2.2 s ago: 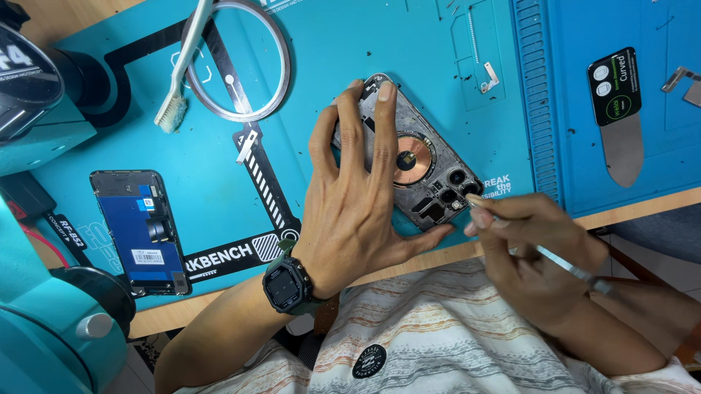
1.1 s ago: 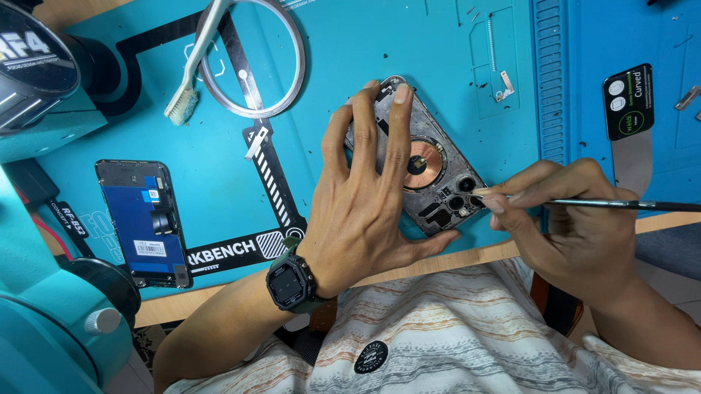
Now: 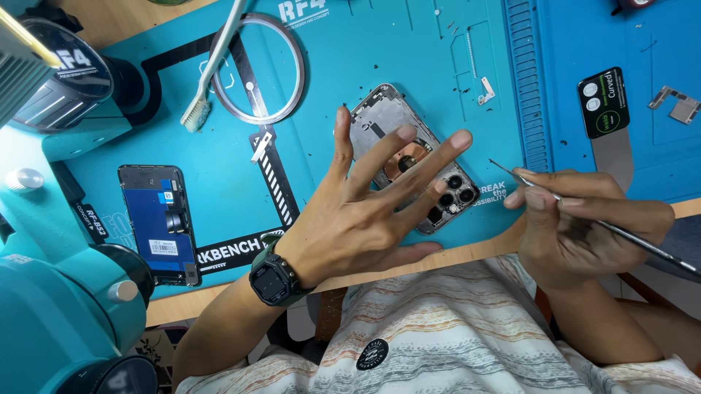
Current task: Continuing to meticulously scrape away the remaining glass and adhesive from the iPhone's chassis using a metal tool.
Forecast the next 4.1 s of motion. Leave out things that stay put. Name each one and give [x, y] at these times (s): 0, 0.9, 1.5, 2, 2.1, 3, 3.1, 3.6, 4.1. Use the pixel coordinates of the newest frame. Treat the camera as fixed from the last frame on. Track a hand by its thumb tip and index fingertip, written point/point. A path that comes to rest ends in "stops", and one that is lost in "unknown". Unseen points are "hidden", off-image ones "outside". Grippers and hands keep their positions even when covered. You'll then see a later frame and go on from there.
metal scraping tool: [597, 221] [626, 236] [651, 243] [635, 239] [636, 238] [621, 203] [647, 205] [504, 131] [504, 131]
left hand: [449, 249]/[423, 198] [446, 186]/[433, 187] [385, 161]/[410, 143] [430, 217]/[425, 175] [429, 221]/[430, 171] [431, 239]/[423, 170] [431, 242]/[427, 171] [369, 159]/[381, 153] [386, 171]/[375, 165]
right hand: [535, 188]/[579, 200] [523, 188]/[538, 200] [538, 178]/[579, 200] [534, 177]/[576, 196] [534, 178]/[576, 195] [551, 181]/[592, 171] [594, 184]/[628, 130] [490, 195]/[494, 167] [423, 205]/[412, 183]

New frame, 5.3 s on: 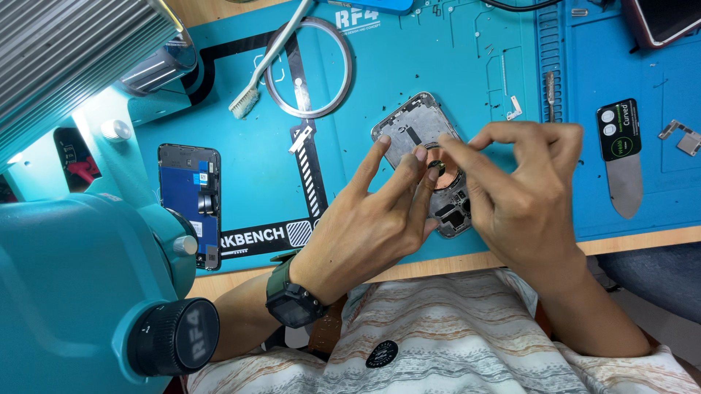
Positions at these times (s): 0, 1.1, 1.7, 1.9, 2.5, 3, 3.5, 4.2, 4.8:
smartphone in maroon case: [666, 17] [666, 17] [666, 17] [666, 17] outside outside outside outside outside
left hand: [438, 216]/[434, 164] [433, 220]/[412, 202] [436, 226]/[433, 185] [439, 216]/[432, 184] [427, 149]/[423, 117] [436, 156]/[431, 122] [440, 158]/[440, 119] stops
right hand: [470, 146]/[441, 137] [414, 221]/[424, 140] [437, 208]/[446, 137] [515, 160]/[548, 155] [635, 6]/outside outside outside outside outside

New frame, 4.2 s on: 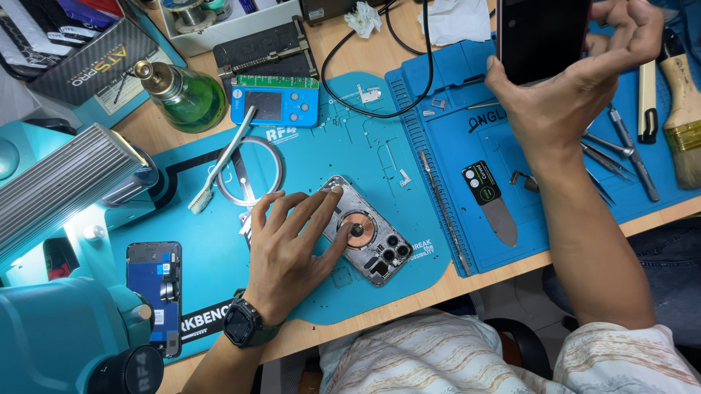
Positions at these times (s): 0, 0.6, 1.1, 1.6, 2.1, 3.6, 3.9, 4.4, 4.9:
smartphone in maroon case: [542, 27] [534, 33] [532, 36] [524, 38] [466, 64] [462, 88] stops
left hand: [349, 221]/[339, 192] [348, 221]/[340, 194] [345, 220]/[339, 195] [330, 212]/[335, 205] [336, 218]/[314, 239] [370, 281]/[346, 216] [370, 277]/[346, 215] [364, 270]/[355, 208] [370, 275]/[359, 215]
right hand: [496, 42]/[625, 19] [486, 51]/[583, 31] [482, 52]/[558, 27] [478, 54]/[547, 30] [446, 89]/[498, 52] [378, 263]/[366, 205] [373, 275]/[365, 204] [355, 261]/[355, 198] [370, 231]/[381, 223]

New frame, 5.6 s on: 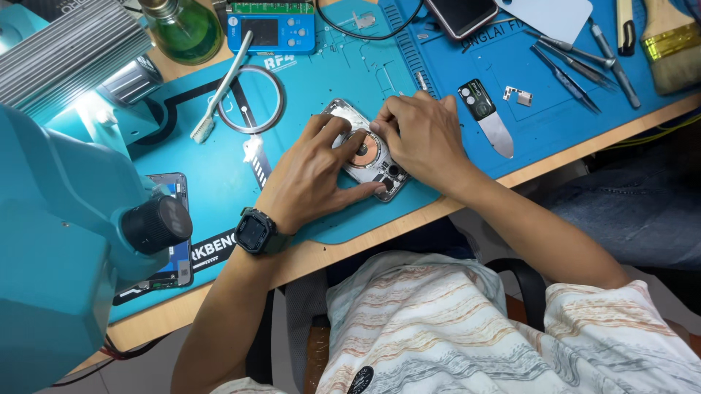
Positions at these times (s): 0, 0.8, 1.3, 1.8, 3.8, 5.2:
left hand: [382, 189]/[365, 136] [386, 187]/[369, 130] [387, 188]/[369, 130] [380, 168]/[366, 133] [530, 305]/[540, 233] [330, 132]/[323, 143]
right hand: [375, 122]/[383, 131] [377, 126]/[392, 132] [378, 116]/[384, 128] [454, 121]/[464, 127] [515, 241]/[509, 201] [491, 128]/[495, 114]

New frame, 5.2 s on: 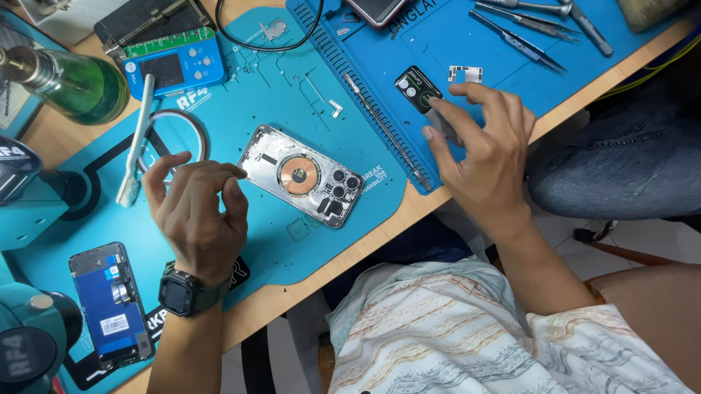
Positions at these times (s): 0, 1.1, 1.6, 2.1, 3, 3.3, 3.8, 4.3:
metal scraping tool: [387, 131] [387, 131] [387, 131] [387, 131] [387, 131] [380, 113] [423, 178] [434, 208]
left hand: [231, 179]/[238, 186] [243, 161]/[222, 154] [259, 193]/[247, 200] [278, 196]/[257, 192] [336, 233]/[318, 166] [332, 231]/[308, 155] [335, 233]/[312, 164] [341, 226]/[323, 171]
right hand: [430, 123]/[431, 107] [460, 178]/[473, 159] [386, 164]/[372, 161] [390, 154]/[377, 149] [406, 148]/[406, 129] [408, 143]/[405, 136] [395, 177]/[422, 167] [388, 201]/[395, 195]

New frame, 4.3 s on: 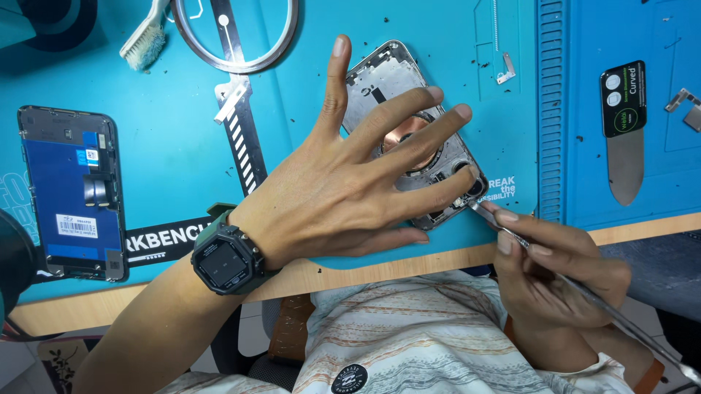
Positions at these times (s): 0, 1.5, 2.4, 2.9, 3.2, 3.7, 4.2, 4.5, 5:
metal scraping tool: [580, 290] [524, 299] [506, 298] [498, 301] [502, 302] [612, 143] [602, 195] [594, 204] [588, 231]
left hand: [436, 243]/[467, 174] [433, 235]/[488, 141] [434, 241]/[486, 143] [435, 240]/[486, 145] [439, 241]/[487, 144] [435, 248]/[482, 128] [435, 247]/[471, 106] [440, 245]/[475, 109] [434, 246]/[470, 112]
right hand: [503, 236]/[524, 238] [482, 252]/[497, 257] [476, 238]/[484, 251] [469, 235]/[482, 254] [471, 238]/[479, 251] [532, 174]/[548, 156] [499, 195]/[490, 186] [498, 203]/[480, 198] [509, 219]/[484, 203]

